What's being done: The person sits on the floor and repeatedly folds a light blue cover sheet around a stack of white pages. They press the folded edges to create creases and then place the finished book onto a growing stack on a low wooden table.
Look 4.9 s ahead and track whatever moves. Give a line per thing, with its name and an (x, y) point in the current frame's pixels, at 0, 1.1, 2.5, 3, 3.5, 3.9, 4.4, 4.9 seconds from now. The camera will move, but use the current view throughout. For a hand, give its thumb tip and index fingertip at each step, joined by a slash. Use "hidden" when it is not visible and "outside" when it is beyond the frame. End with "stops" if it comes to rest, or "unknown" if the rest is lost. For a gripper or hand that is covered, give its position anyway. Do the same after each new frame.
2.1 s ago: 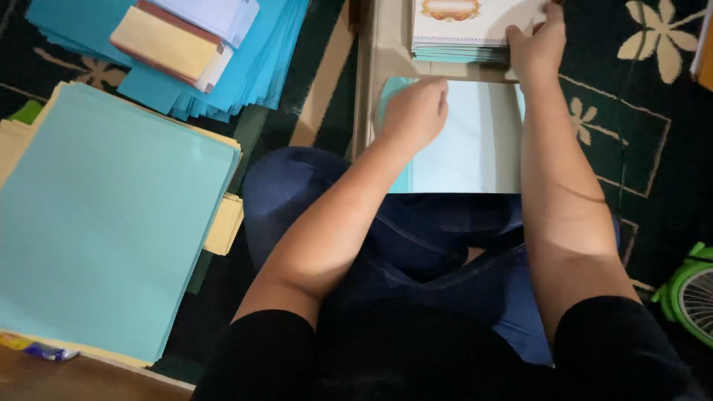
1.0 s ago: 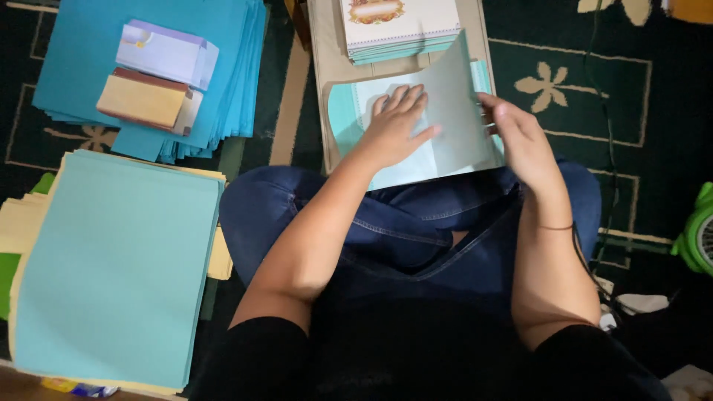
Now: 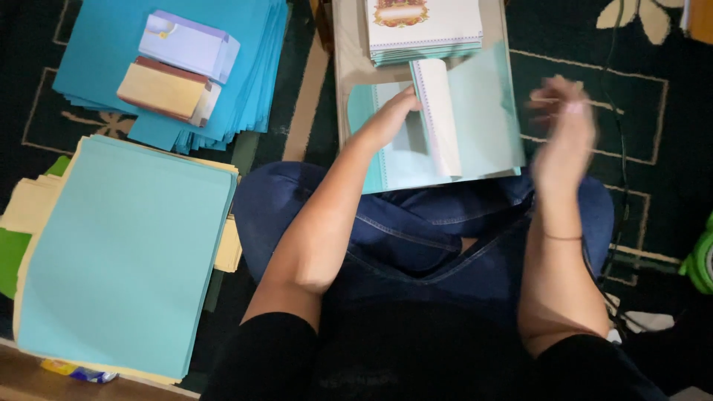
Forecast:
light blue and white printed card: (429, 128) (405, 133) (407, 137) (421, 115) (409, 135) stops
left hand: (420, 103)/(438, 89) (423, 116)/(423, 87) (415, 104)/(401, 104) (389, 86)/(375, 52) (425, 104)/(417, 82) (421, 118)/(415, 88) (418, 121)/(415, 88) (412, 117)/(424, 115)
right hand: (573, 105)/(549, 82) (438, 132)/(428, 103) (530, 85)/(485, 96) (451, 123)/(465, 89) (443, 121)/(431, 126) (434, 121)/(417, 91) (449, 175)/(434, 144) (486, 114)/(475, 106)

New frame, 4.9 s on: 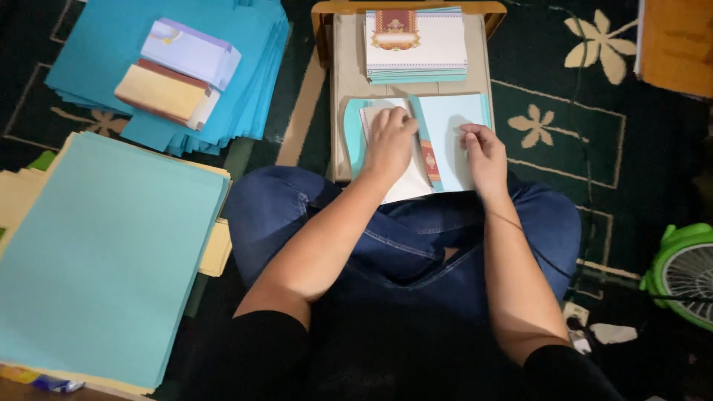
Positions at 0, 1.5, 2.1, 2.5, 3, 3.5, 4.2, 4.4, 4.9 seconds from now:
light blue and white printed card: (402, 149) (408, 151) (404, 148) (405, 128) (450, 69) (418, 43) stops
light blue and white printed card: hidden hidden hidden (425, 154) (425, 154) (425, 154) (428, 139) (432, 137) (401, 145)
left hand: (405, 133)/(416, 132) (415, 135)/(416, 127) (420, 214)/(410, 147) (405, 156)/(412, 160) (383, 85)/(375, 67) (395, 112)/(402, 107) (430, 140)/(430, 131) (425, 117)/(427, 118) (414, 119)/(419, 94)
right hand: (472, 134)/(462, 126) (424, 134)/(418, 109) (430, 174)/(428, 143) (484, 140)/(463, 132) (480, 92)/(489, 79) (464, 57)/(497, 35) (480, 148)/(494, 132) (476, 167)/(444, 142) (436, 169)/(428, 155)

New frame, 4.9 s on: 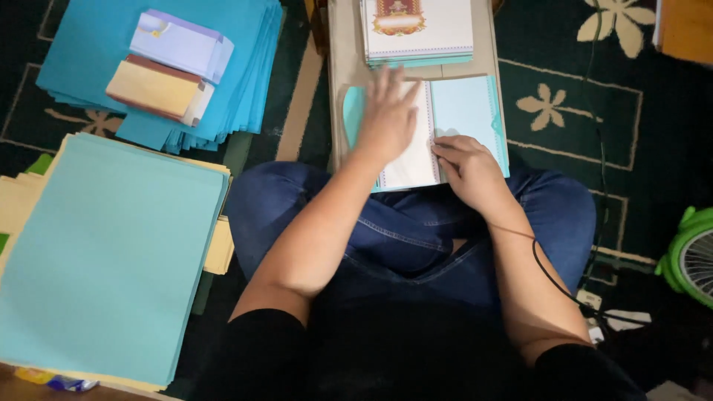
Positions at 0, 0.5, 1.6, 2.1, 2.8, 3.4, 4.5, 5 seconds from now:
light blue and white printed card: (403, 136) (406, 137) (403, 136) (430, 147) (415, 121) (407, 136) (411, 136) (414, 134)
left hand: (416, 108)/(420, 81) (418, 117)/(416, 89) (411, 110)/(408, 85) (432, 111)/(430, 114) (401, 106)/(393, 63) (426, 125)/(423, 89) (419, 127)/(436, 117) (419, 125)/(437, 128)
right hand: (440, 161)/(432, 146) (431, 108)/(422, 84) (427, 150)/(442, 137) (469, 119)/(477, 90) (445, 132)/(445, 106) (445, 163)/(433, 136) (476, 121)/(461, 116) (462, 141)/(470, 117)

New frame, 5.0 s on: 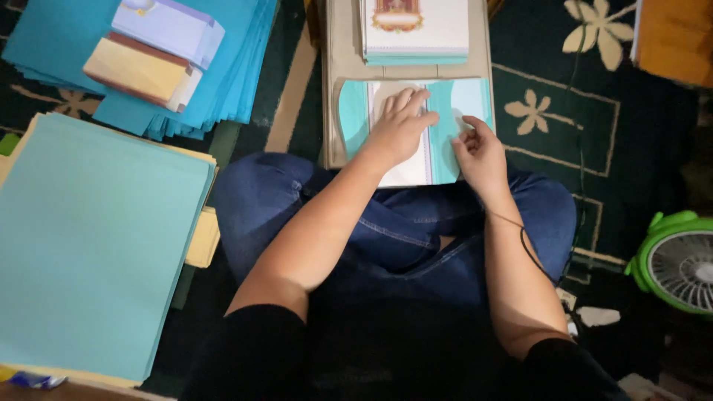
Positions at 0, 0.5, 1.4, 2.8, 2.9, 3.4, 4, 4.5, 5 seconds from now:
light blue and white printed card: (410, 133) (403, 136) (399, 139) (466, 108) (467, 108) (420, 18) stops
light blue and white printed card: hidden hidden hidden (412, 146) (412, 146) (412, 146) (413, 125) (458, 120) (469, 110)
left hand: (415, 124)/(432, 128) (419, 110)/(422, 109) (409, 113)/(411, 112) (417, 91)/(425, 80) (417, 91)/(423, 76) (417, 116)/(428, 99) (437, 136)/(437, 109) (428, 127)/(426, 122) (438, 88)/(437, 101)
right hand: (456, 141)/(464, 118) (430, 149)/(428, 140) (429, 172)/(421, 141) (490, 136)/(500, 124) (490, 134)/(510, 115) (465, 27)/(474, 2) (476, 136)/(497, 118) (505, 128)/(504, 117) (453, 162)/(456, 129)

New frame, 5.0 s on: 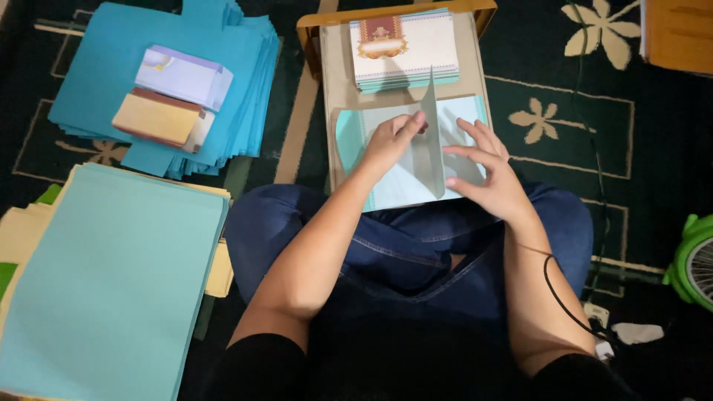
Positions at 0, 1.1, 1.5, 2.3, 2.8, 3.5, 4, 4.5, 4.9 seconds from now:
light blue and white printed card: (421, 145) (379, 160) (380, 161) (369, 163) (357, 164) (389, 126) (381, 161) (354, 169) (361, 170)
left hand: (423, 112)/(427, 123) (396, 134)/(399, 116) (394, 133)/(396, 121) (385, 130)/(394, 121) (396, 125)/(409, 94) (381, 120)/(381, 101) (401, 141)/(409, 127) (408, 142)/(403, 119) (407, 144)/(401, 127)
right hand: (445, 182)/(444, 150) (434, 176)/(421, 163) (419, 134)/(408, 111) (430, 185)/(435, 176) (435, 175)/(430, 166) (450, 143)/(454, 124) (441, 156)/(443, 134) (424, 170)/(413, 150) (423, 134)/(407, 109)

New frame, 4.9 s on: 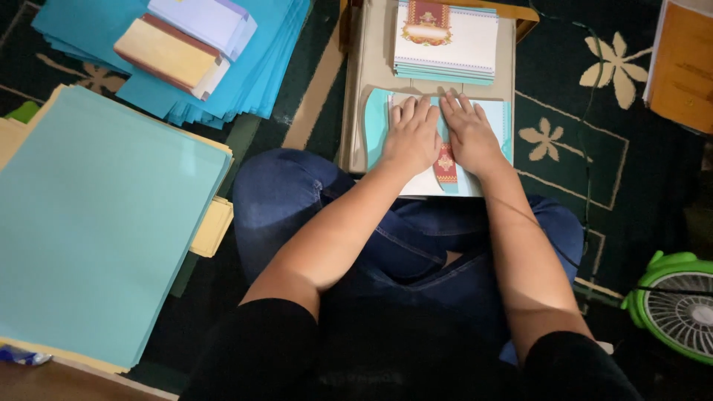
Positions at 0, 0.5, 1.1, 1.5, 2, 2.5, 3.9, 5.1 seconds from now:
light blue and white printed card: (426, 145) (426, 147) (431, 146) (428, 147) (422, 146) (423, 146) (468, 37) (457, 38)
light blue and white printed card: hidden hidden hidden hidden hidden hidden (440, 139) (466, 138)
left hand: (436, 133)/(434, 116) (433, 127)/(434, 117) (439, 137)/(458, 141) (446, 125)/(449, 128) (432, 128)/(434, 120) (431, 120)/(436, 115) (408, 85)/(386, 48) (450, 139)/(454, 134)
right hand: (451, 128)/(441, 100) (460, 192)/(452, 160) (492, 145)/(483, 136) (466, 156)/(450, 151) (446, 140)/(444, 114) (444, 171)/(455, 137) (513, 56)/(508, 35) (519, 148)/(526, 138)

